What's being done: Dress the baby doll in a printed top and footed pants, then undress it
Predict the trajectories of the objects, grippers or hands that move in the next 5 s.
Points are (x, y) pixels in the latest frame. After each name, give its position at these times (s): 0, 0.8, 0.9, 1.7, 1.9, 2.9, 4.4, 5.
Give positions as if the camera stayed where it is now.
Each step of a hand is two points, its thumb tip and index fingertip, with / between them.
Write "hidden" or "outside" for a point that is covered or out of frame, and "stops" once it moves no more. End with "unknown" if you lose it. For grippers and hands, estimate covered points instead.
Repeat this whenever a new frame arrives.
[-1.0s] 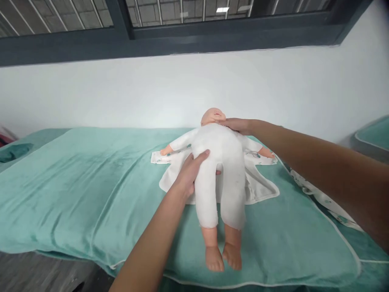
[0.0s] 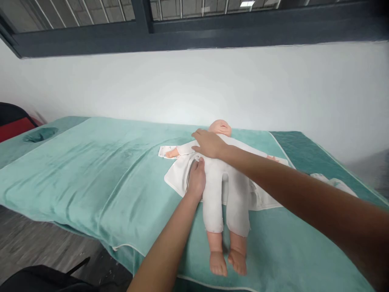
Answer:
baby doll with white cloth body: (224, 168) (228, 171) (229, 172) (234, 174) (233, 175) (237, 168) (222, 164) (227, 166)
white printed baby top: (182, 173) (200, 175) (201, 176) (202, 174) (202, 174) (203, 173) (207, 160) (212, 167)
left hand: (204, 158)/(208, 165) (189, 153)/(189, 156) (186, 151)/(186, 154) (180, 149)/(178, 154) (182, 150)/(182, 155) (189, 153)/(188, 152) (219, 136)/(220, 139) (222, 152)/(217, 153)
right hand: (193, 146)/(193, 139) (193, 147)/(195, 143) (191, 148)/(195, 145) (197, 154)/(204, 152) (198, 154)/(203, 151) (250, 142)/(250, 140) (242, 158)/(237, 144) (242, 157)/(238, 144)

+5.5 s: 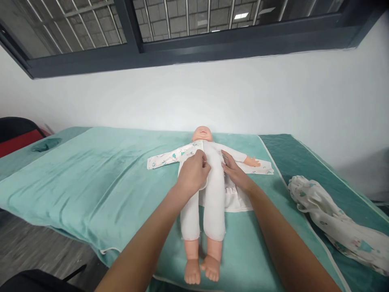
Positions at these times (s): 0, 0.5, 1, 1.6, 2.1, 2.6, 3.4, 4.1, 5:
baby doll with white cloth body: (212, 172) (212, 172) (212, 172) (212, 172) (209, 171) (210, 173) (208, 174) (206, 174) (205, 184)
white printed baby top: (187, 156) (194, 167) (193, 169) (192, 169) (193, 171) (228, 190) (227, 188) (227, 182) (229, 180)
left hand: (203, 166)/(206, 164) (181, 177)/(184, 178) (165, 175)/(167, 165) (148, 166)/(153, 156) (195, 149)/(197, 144) (237, 150)/(242, 140) (232, 150)/(239, 148) (226, 154)/(231, 154) (226, 155)/(228, 148)

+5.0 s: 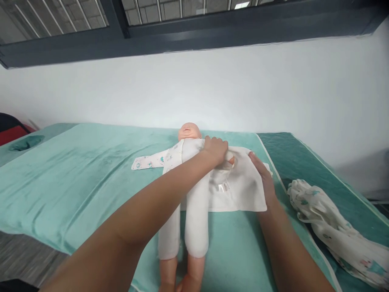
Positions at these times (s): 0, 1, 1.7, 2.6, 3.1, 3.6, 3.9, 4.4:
baby doll with white cloth body: (197, 191) (196, 205) stops
white printed baby top: (224, 185) (192, 171) (194, 169) (191, 172) (198, 172) (200, 172) stops
left hand: (221, 157)/(224, 149) (189, 144)/(194, 143) (189, 143)/(192, 144) (195, 142)/(198, 137) (191, 143)/(196, 141) (192, 143)/(198, 138) stops
right hand: (249, 154)/(243, 155) (205, 192)/(202, 173) (204, 193)/(193, 196) (200, 196)/(191, 179) (227, 205)/(222, 204) (254, 170)/(263, 167) (255, 163)/(257, 162) (258, 159)/(259, 155)

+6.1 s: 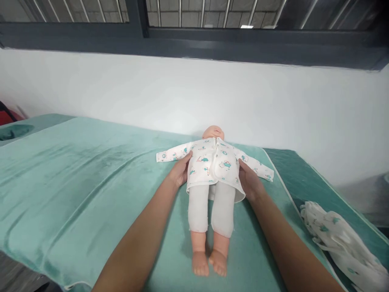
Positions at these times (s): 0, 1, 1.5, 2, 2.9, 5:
white printed baby top: (213, 161) (215, 160) (213, 161) (216, 159) (239, 171) (244, 172)
left hand: (193, 152)/(200, 152) (186, 155)/(192, 154) (198, 159)/(194, 153) (211, 191)/(214, 167) unknown
right hand: (238, 158)/(230, 158) (280, 167)/(286, 161) (220, 188)/(222, 164) (232, 175)/(228, 173) (251, 169)/(253, 168) (266, 174)/(266, 172)

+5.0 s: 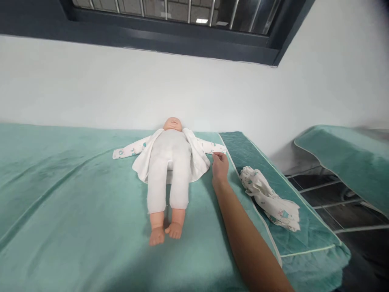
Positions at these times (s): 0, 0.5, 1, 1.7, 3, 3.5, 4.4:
right hand: (214, 155)/(215, 154) (214, 154)/(213, 153) (213, 158)/(214, 156) (213, 195)/(214, 191) outside outside outside

